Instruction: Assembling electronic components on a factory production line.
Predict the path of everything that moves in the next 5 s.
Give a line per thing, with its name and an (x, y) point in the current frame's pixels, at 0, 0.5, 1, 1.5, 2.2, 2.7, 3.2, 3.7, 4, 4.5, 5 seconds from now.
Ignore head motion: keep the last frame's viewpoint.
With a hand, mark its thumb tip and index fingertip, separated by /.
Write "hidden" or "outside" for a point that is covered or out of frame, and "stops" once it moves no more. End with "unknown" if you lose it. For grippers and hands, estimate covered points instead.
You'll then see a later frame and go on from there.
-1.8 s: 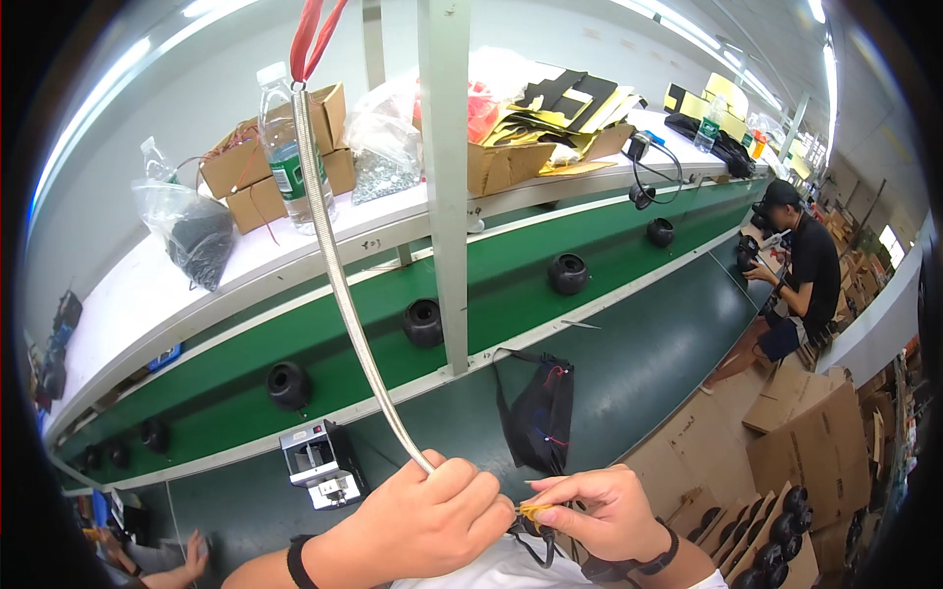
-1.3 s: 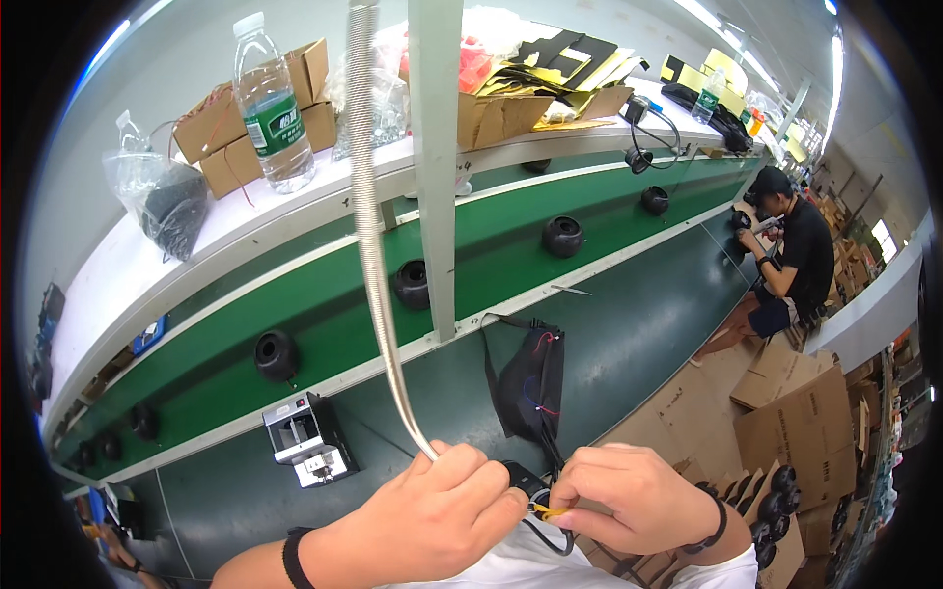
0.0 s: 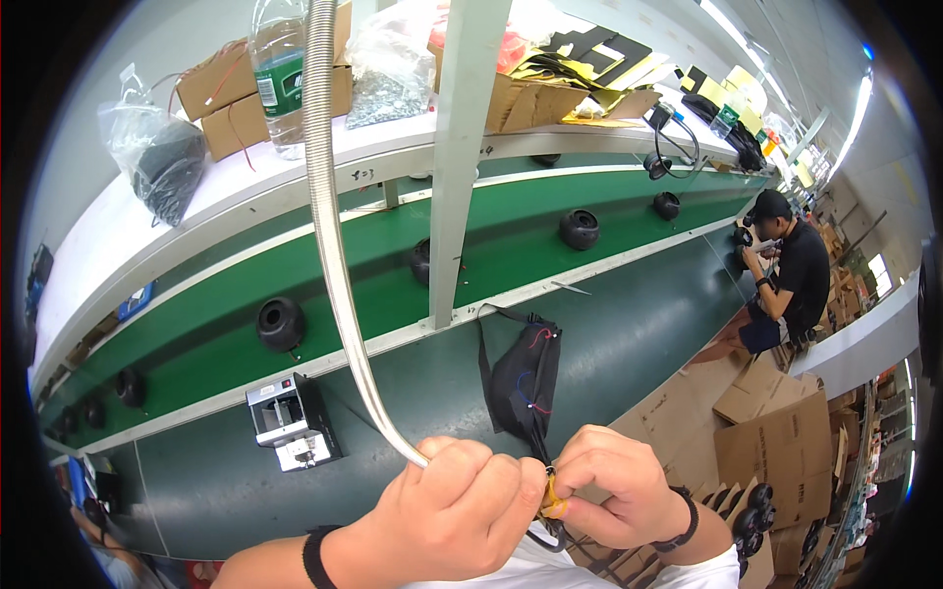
long metal coil spring: (330, 250) (574, 251) (593, 288) (619, 265) (456, 259) (564, 280) (582, 284) (616, 266) (653, 269) (663, 285) (649, 265)
black electric screwdriver with yellow hook: (550, 498) (554, 507) (574, 493) (572, 492) (556, 472) (571, 479) (575, 493) (573, 510) (579, 518) (585, 506) (574, 498)
red plastic strap: hidden (751, 21) (764, 18) (778, 15) hidden hidden hidden (771, 2) (793, 8) (812, 28) (797, 9)
left hand: (500, 492)/(526, 468) (541, 488)/(552, 475) (547, 495)/(560, 485) (550, 497)/(564, 493) (533, 464)/(548, 459) (540, 480)/(550, 479) (554, 494)/(560, 490) (555, 506)/(554, 506) (559, 520)/(553, 525) (565, 520)/(555, 519) (552, 511)/(544, 512)
right hand: (546, 506)/(553, 495) (551, 517)/(555, 507) (581, 493)/(583, 486) (573, 487)/(587, 483) (565, 477)/(590, 471) (571, 465)/(598, 469) (573, 478)/(597, 478) (587, 500)/(582, 512) (591, 523)/(597, 517) (584, 502)/(598, 495) (570, 500)/(578, 493)

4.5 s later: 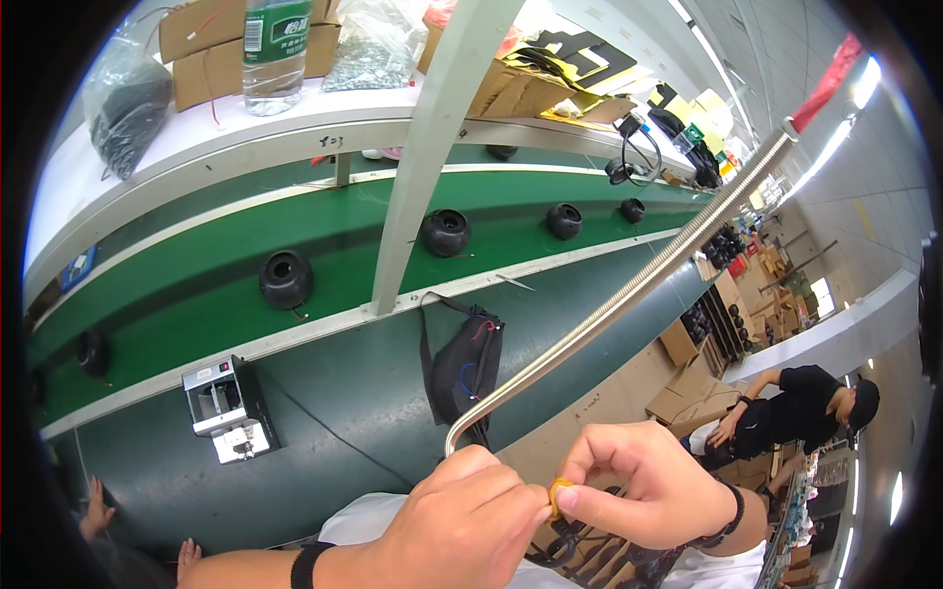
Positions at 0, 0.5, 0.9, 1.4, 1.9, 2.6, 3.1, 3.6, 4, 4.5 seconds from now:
long metal coil spring: (641, 284) (627, 264) (566, 243) (506, 258) (361, 283) (514, 240) (473, 239) (459, 230) (407, 227) (365, 195)
black electric screwdriver with yellow hook: (560, 501) (547, 493) (543, 503) (534, 505) (525, 506) (508, 520) (478, 511) (481, 504) (486, 512) (493, 520)
red plastic strap: (827, 84) (816, 65) hidden hidden hidden hidden hidden hidden hidden hidden
left hand: (541, 515)/(533, 515) (525, 507)/(519, 508) (502, 520)/(501, 516) (517, 521)/(518, 513) (504, 520)/(512, 509) (477, 551)/(472, 544) (457, 543)/(452, 539) (468, 568)/(480, 558) (470, 568)/(481, 551) (460, 554)/(474, 532)
right hand: (560, 496)/(571, 489) (544, 494)/(549, 488) (542, 504)/(544, 494) (543, 511)/(552, 496) (545, 515)/(546, 503) (548, 525)/(558, 513) (496, 512)/(507, 505) (531, 560)/(537, 539) (520, 544)/(526, 533) (503, 531)/(515, 518)

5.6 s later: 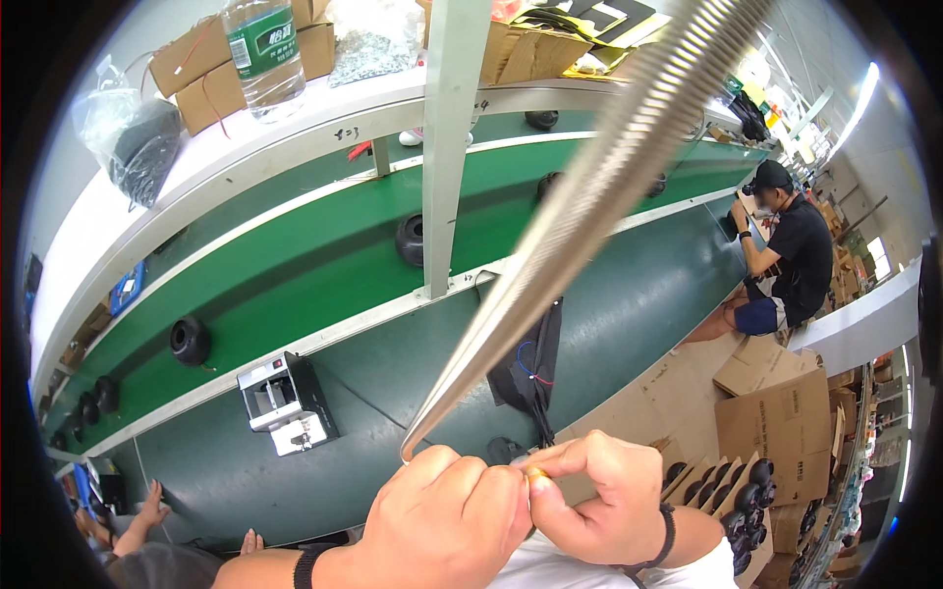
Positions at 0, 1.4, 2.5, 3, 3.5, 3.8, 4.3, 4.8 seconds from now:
long metal coil spring: (567, 228) (515, 200) (674, 237) (635, 229) (612, 250) (644, 242) (507, 204) (507, 204)
black electric screwdriver with yellow hook: (528, 468) (550, 496) hidden (428, 389) (520, 395) (528, 367) (577, 415) (577, 415)
left hand: (518, 493)/(504, 509) (511, 505)/(514, 519) (467, 485)/(495, 469) (357, 460)/(347, 442) (385, 476)/(376, 469) (384, 484)/(376, 478) (378, 483)/(369, 476) (333, 311)/(324, 302)
right hand: (532, 481)/(547, 474) (539, 490)/(537, 476) (471, 460)/(475, 448) (496, 396)/(497, 326) (518, 360)/(509, 357) (530, 356)/(515, 355) (545, 363)/(537, 337) (536, 371)/(550, 361)

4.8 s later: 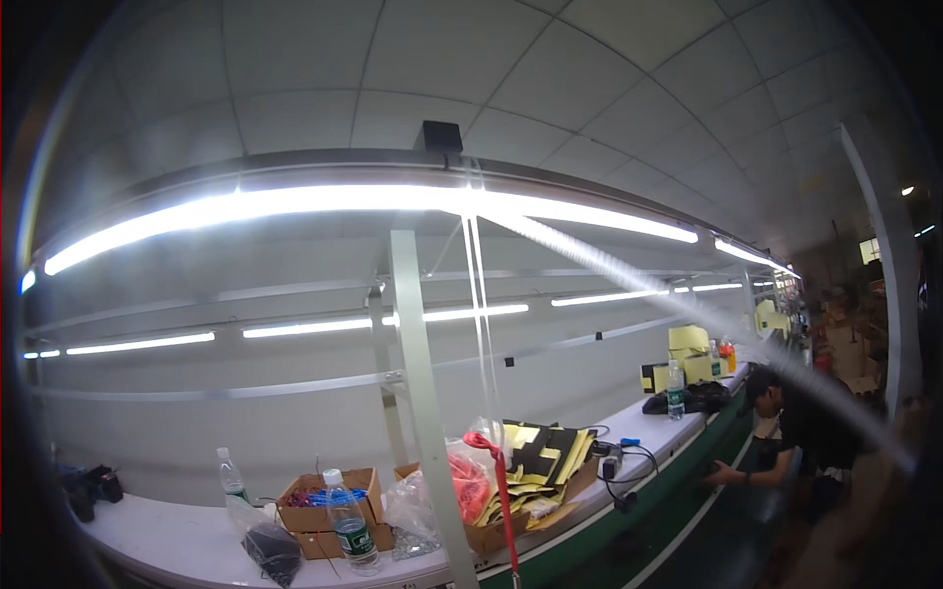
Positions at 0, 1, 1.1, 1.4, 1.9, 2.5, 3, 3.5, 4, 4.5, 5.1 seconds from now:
long metal coil spring: outside outside outside outside outside outside outside outside (516, 577) (528, 571) (502, 579)
red plastic strap: (504, 501) (504, 501) (504, 501) (504, 501) (504, 501) (513, 487) (474, 494) (435, 454) (450, 443) (468, 476) (484, 490)
left hand: outside outside outside outside (409, 312)/(378, 269) (482, 429)/(464, 415) (470, 414)/(443, 406) unknown

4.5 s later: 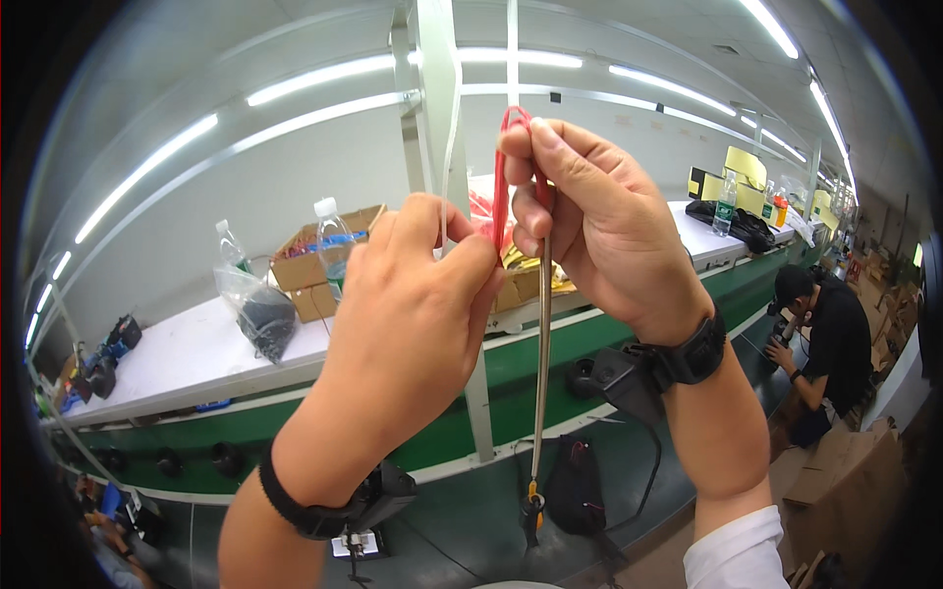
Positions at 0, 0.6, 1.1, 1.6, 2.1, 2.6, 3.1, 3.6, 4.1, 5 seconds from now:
long metal coil spring: (544, 346) (514, 362) (539, 344) (581, 330) (581, 365) (567, 409) (592, 409) (551, 367) (528, 406) (548, 378)
red plastic strap: (504, 169) (530, 182) (552, 184) (597, 148) (634, 197) (522, 204) (609, 325) (561, 240) (504, 154) (556, 259)
left hand: (485, 271)/(474, 266) (589, 212)/(565, 204) (571, 126)/(555, 105) (614, 113)/(589, 115) (579, 151)/(591, 122) (479, 234)/(449, 224) (448, 386)/(433, 373) (509, 408)/(504, 391) (511, 330)/(520, 310) (552, 199)/(552, 185)
right hand: (550, 128)/(503, 143) (489, 222)/(495, 198) (553, 122)/(544, 157) (539, 162)/(533, 169) (615, 215)/(575, 197) (581, 197)/(529, 210) (572, 293)/(548, 260) (557, 261)/(542, 219) (502, 284)/(503, 235) (546, 204)/(549, 222)

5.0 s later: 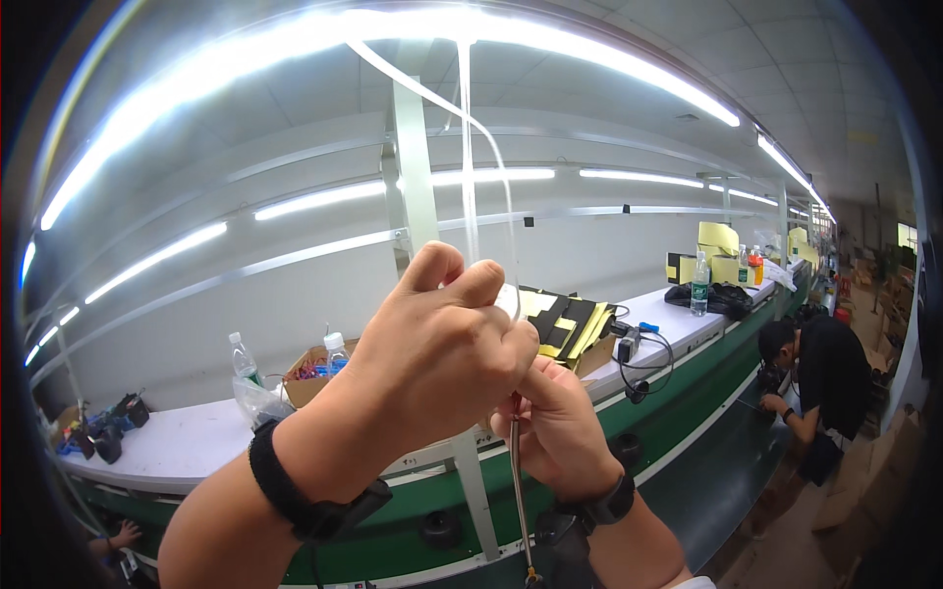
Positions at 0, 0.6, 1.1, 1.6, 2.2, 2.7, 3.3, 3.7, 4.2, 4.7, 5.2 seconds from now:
long metal coil spring: (519, 486) (511, 531) (511, 519) (591, 513) (530, 497) (548, 479) hidden hidden hidden hidden (473, 485)
red plastic strap: (514, 398) (498, 351) (524, 381) (519, 371) (511, 355) (516, 353) (451, 345) (451, 348) (413, 354) (400, 361) (482, 331)
left hand: (503, 357)/(502, 348) (487, 337)/(474, 336) (509, 381)/(422, 290) (524, 383)/(487, 352) (490, 398)/(485, 399) (496, 448)/(506, 396) (444, 437)/(430, 426) (452, 427)/(438, 423) (391, 405)/(379, 419) (382, 387)/(367, 393) (397, 501)/(382, 487)
right hand: (502, 357)/(506, 370) (488, 366)/(505, 355) (519, 401)/(513, 361) (631, 360)/(602, 317) (520, 410)/(508, 402) (516, 417)/(516, 404) (474, 416)/(479, 398) (469, 432)/(464, 408) (453, 425)/(451, 410) (447, 427)/(444, 409) (470, 432)/(469, 396)

